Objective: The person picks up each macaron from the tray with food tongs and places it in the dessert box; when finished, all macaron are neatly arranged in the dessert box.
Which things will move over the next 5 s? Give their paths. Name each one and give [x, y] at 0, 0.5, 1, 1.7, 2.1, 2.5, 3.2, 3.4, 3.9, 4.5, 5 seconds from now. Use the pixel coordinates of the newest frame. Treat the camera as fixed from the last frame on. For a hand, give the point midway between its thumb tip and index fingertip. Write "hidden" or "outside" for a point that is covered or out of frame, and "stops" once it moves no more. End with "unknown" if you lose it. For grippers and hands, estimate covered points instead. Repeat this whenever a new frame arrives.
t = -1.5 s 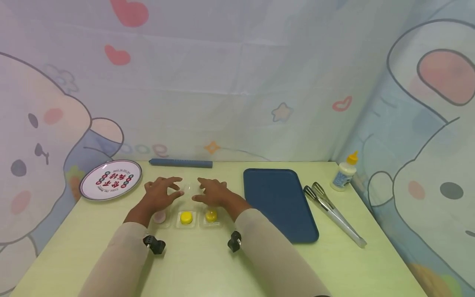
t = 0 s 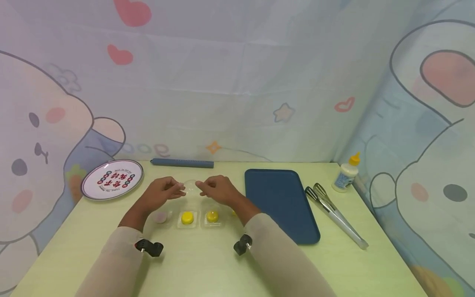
clear plastic dome lid: [191, 188] [189, 198] [188, 205] [187, 214] stops
left hand: [186, 185] [185, 194] [185, 202] [183, 210] [184, 212] [185, 213] [185, 209] [185, 210] [182, 202] [166, 184] [162, 182]
right hand: [200, 186] [196, 195] [195, 202] [193, 210] [194, 211] [195, 213] [195, 212] [194, 212] [193, 205] [191, 192] [187, 189]

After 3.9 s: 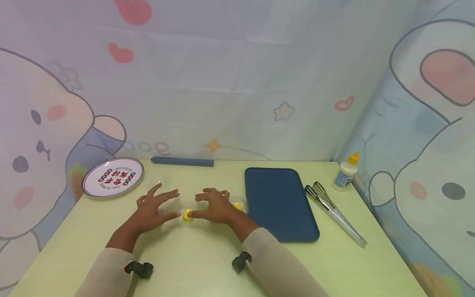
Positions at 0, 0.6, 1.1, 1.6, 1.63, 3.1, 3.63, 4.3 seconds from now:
clear plastic dome lid: [160, 182] [160, 182] [160, 182] [160, 182] [160, 182] [166, 183] stops
left hand: [182, 200] [166, 182] [162, 180] [161, 181] [161, 181] [163, 176] [165, 177] [167, 176]
right hand: [193, 203] [191, 190] [187, 187] [176, 186] [175, 186] [177, 178] [183, 178] [182, 179]

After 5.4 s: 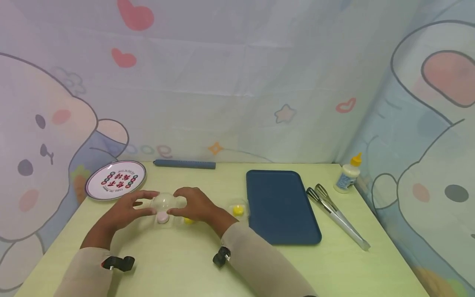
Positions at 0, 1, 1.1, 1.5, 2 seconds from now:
clear plastic dome lid: [164, 203] [162, 215] stops
left hand: [162, 198] [161, 210] stops
right hand: [173, 201] [170, 211] stops

